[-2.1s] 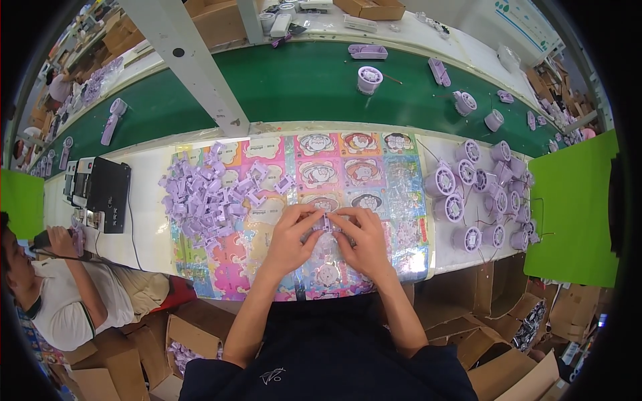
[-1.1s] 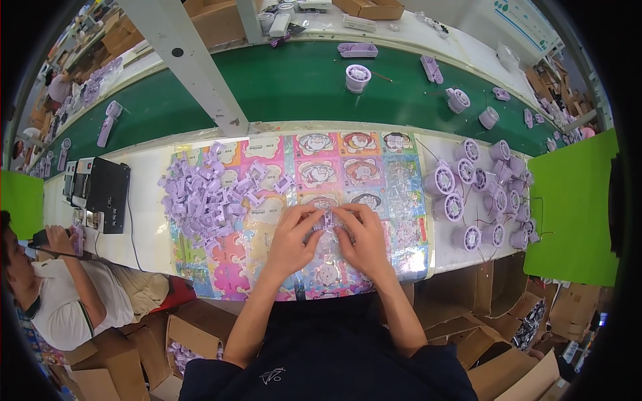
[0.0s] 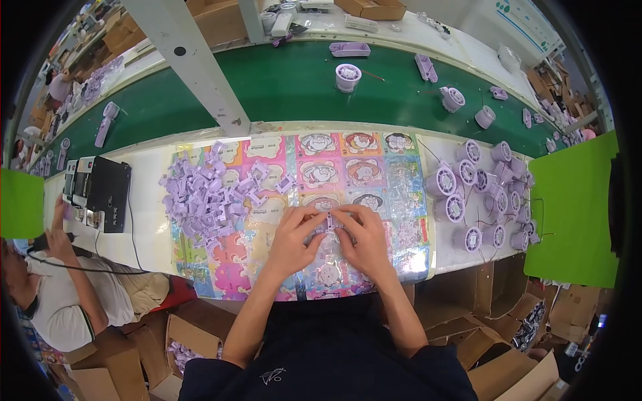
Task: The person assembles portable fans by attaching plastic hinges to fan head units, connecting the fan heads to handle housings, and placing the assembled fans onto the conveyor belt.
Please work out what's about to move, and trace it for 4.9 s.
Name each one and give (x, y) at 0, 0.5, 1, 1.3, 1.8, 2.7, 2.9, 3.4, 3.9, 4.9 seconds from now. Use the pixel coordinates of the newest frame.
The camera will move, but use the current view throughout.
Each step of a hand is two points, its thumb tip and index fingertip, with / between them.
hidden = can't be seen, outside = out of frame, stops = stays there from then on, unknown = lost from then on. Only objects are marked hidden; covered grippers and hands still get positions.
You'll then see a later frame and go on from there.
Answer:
small purple plastic hinge: (329, 222) (325, 218) (303, 206) (305, 204) (306, 210) (306, 205) (306, 205) (308, 205) (307, 215) (306, 234)
purple fan handle housing: (349, 49) (349, 49) (349, 49) (349, 49) (331, 47) (365, 106) (362, 176) (370, 186) stops
purple fan handle housing: (425, 68) (425, 68) (425, 68) (425, 68) (425, 68) (365, 93) (373, 150) (393, 159) stops
round purple fan head: (347, 77) (347, 77) (347, 77) (347, 77) (347, 77) (347, 77) (347, 77) (308, 76) (302, 210) (292, 263)
left hand: (321, 235)/(326, 213) (314, 228)/(317, 206) (303, 222)/(304, 203) (310, 217)/(310, 205) (313, 226)/(313, 214) (313, 220)/(312, 212) (316, 218)/(313, 211) (318, 223)/(316, 211) (326, 236)/(287, 206) (307, 268)/(292, 241)
right hand: (340, 231)/(334, 211) (339, 229)/(336, 209) (322, 206)/(318, 178) (355, 91)/(352, 70) (354, 63)/(349, 55) (398, 116)/(393, 113) (396, 163)/(390, 162) (310, 92)/(308, 65) (316, 230)/(304, 185) (314, 241)/(304, 225)

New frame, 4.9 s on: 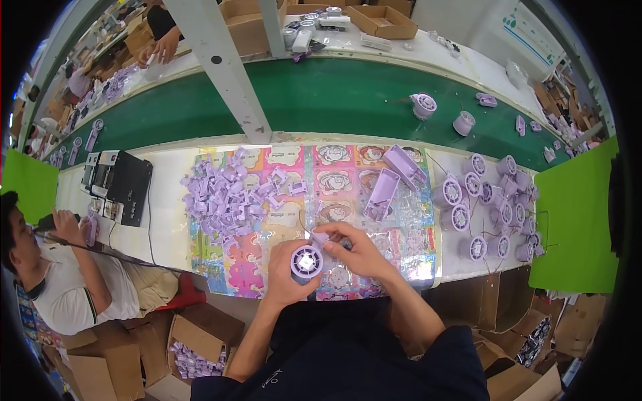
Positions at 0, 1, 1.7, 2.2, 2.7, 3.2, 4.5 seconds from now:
small purple plastic hinge: (320, 239) (357, 266) (416, 246) (405, 241) (397, 234) (331, 108) (302, 85)
purple fan handle housing: (381, 193) (381, 193) (395, 205) (385, 237) (380, 232) (321, 122) (297, 95)
round purple fan head: (306, 262) (338, 281) (420, 262) (424, 246) (414, 237) (343, 94) (308, 72)
round purple fan head: (423, 106) (423, 106) (423, 106) (423, 106) (423, 106) (423, 106) (382, 103)
small purple plastic hinge: (298, 187) (298, 187) (298, 187) (298, 187) (298, 187) (298, 187) (397, 204)
left hand: (319, 272)/(307, 244) (340, 271)/(337, 266) (367, 212)/(383, 195) (367, 252)/(374, 223) (369, 240)/(370, 220) (318, 115)/(315, 113) (375, 122)/(380, 102)
right hand: (327, 246)/(319, 230) (348, 273)/(345, 258) (394, 261)/(419, 237) (396, 258)/(410, 227) (394, 249)/(394, 218) (313, 221)/(318, 201) (393, 210)/(398, 200)

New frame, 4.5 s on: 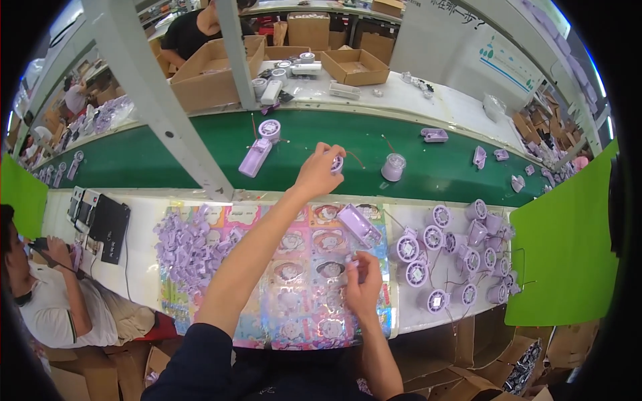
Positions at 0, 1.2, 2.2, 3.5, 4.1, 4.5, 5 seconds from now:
purple fan handle housing: (358, 226) (358, 226) (367, 235) (306, 298) (280, 256) (260, 174) (254, 160)
round purple fan head: (334, 163) (294, 311) (354, 323) (337, 316) (315, 260) (280, 144) (264, 138)
small purple plastic hinge: (351, 261) (317, 290) (351, 296) (318, 305) (296, 258) (268, 159) (256, 153)
small purple plastic hinge: hidden hidden hidden hidden hidden (256, 250) (273, 242)
left hand: (336, 176)/(342, 156) (304, 313)/(306, 284) (358, 238)/(365, 210) (308, 310)/(323, 282) (293, 259)/(294, 239) (272, 160)/(262, 153) (302, 135)/(302, 118)
right hand: (350, 265)/(356, 255) (317, 294)/(318, 285) (353, 289)/(359, 281) (338, 317)/(341, 296) (316, 276)/(333, 252) (264, 255)/(259, 244) (276, 245)/(275, 234)

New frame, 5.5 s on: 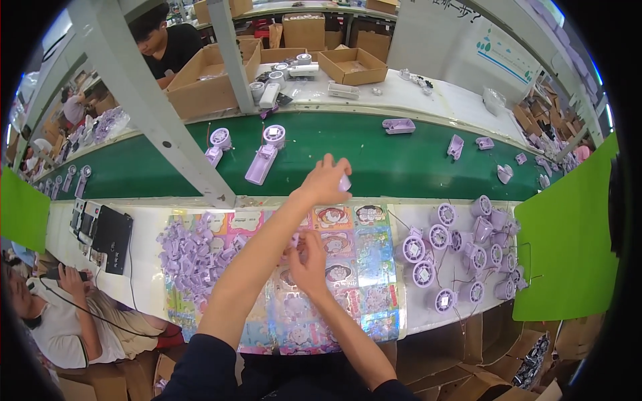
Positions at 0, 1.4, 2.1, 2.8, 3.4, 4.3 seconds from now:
round purple fan head: (341, 181) (300, 271) (298, 276) (293, 277) (292, 260) (289, 248)
small purple plastic hinge: (297, 240) (323, 258) (325, 254) (317, 255) (309, 252) (308, 249)
purple fan handle housing: (398, 125) (398, 125) (398, 125) (398, 125) (398, 125) (343, 134)
left hand: (344, 196)/(344, 173) (309, 247)/(313, 247) (316, 254)/(315, 252) (310, 253)/(307, 252) (297, 253)/(297, 245) (296, 249)/(297, 240)
right hand: (289, 245)/(294, 233) (326, 267)/(323, 246) (324, 259)/(333, 242) (316, 263)/(322, 245) (351, 164)/(357, 148) (346, 151)/(349, 149)

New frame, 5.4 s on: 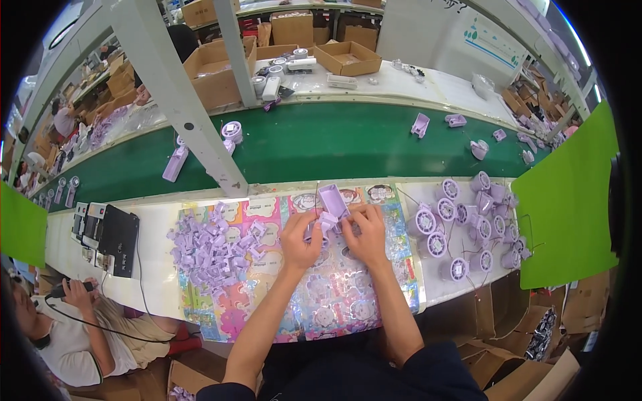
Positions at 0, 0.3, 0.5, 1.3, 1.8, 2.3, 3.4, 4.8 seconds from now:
round purple fan head: (315, 231) (328, 239) (356, 241) (393, 242) (383, 244) (374, 243) (369, 240) (379, 227)
small purple plastic hinge: (327, 220) (343, 229) (372, 229) (377, 238) (364, 240) (357, 239) (350, 238) (361, 227)
purple fan handle housing: (333, 202) (331, 205) (331, 205) (348, 225) (341, 237) (335, 234) (332, 234) (343, 227)
left hand: (316, 224)/(315, 216) (326, 231)/(324, 223) (348, 238)/(347, 223) (326, 229)/(342, 210) (329, 248)/(334, 228) (332, 247)/(335, 223) (333, 245)/(337, 223) (339, 231)/(336, 215)
right hand: (345, 221)/(350, 221) (337, 257)/(343, 243) (336, 265)/(355, 235) (361, 243)/(385, 224) (351, 249)/(374, 219) (349, 251)/(369, 220) (352, 251)/(370, 222) (360, 242)/(385, 217)

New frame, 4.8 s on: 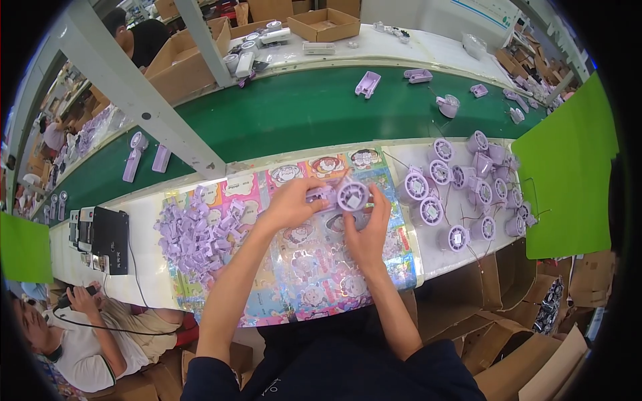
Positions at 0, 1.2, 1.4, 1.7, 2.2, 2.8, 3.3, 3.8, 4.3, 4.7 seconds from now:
round purple fan head: (352, 195) (245, 91) stops
small purple plastic hinge: (330, 196) (240, 106) stops
purple fan handle housing: (318, 197) (235, 119) stops
purple fan handle housing: (367, 84) (367, 84) (367, 84) (367, 84) (367, 84) (367, 84) (321, 99) (348, 147) (334, 138) (328, 140)
round purple fan head: (414, 186) (414, 186) (414, 186) (414, 186) (414, 186) (414, 186) (414, 186) (414, 188) (395, 192) (400, 174)
small purple plastic hinge: hidden (264, 215) (264, 215) (284, 187) (316, 145) hidden hidden hidden hidden hidden
left hand: (326, 203)/(321, 186) (338, 149)/(334, 149) (341, 148)/(336, 149) (338, 150)/(335, 150) (336, 154)/(331, 154) (336, 150)/(332, 151) (331, 147)/(330, 134) (343, 165)/(348, 138) (336, 162)/(334, 135) (341, 167)/(340, 136)
right hand: (349, 213)/(372, 184) (350, 210)/(351, 204) (332, 210)/(333, 203) (257, 208)/(253, 196) (321, 148)/(309, 136) (355, 100)/(371, 104) (341, 109)/(348, 111) (385, 170)/(408, 168) (403, 211)/(399, 179) (395, 197)/(405, 167)

